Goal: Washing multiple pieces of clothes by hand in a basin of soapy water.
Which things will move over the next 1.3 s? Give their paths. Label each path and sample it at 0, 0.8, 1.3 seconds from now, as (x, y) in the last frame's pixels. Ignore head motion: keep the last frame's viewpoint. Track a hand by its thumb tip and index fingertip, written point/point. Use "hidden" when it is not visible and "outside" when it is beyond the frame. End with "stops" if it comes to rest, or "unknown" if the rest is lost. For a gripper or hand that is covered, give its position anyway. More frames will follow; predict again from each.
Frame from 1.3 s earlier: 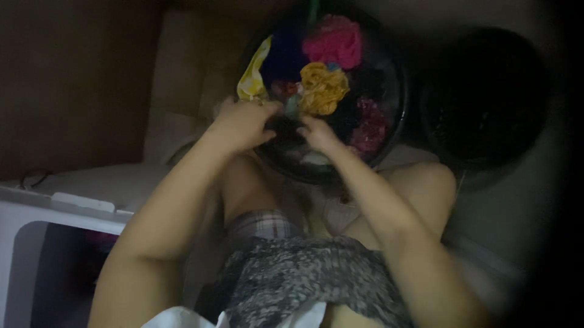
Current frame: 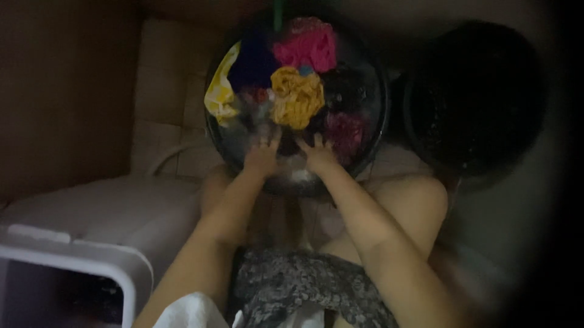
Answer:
dark wet garment: (290, 143) (292, 139) (310, 130)
left hand: (288, 167)/(277, 130) (270, 126)/(251, 121) (290, 116)/(270, 91)
right hand: (308, 161)/(298, 138) (320, 140)/(313, 130) (337, 127)/(336, 108)

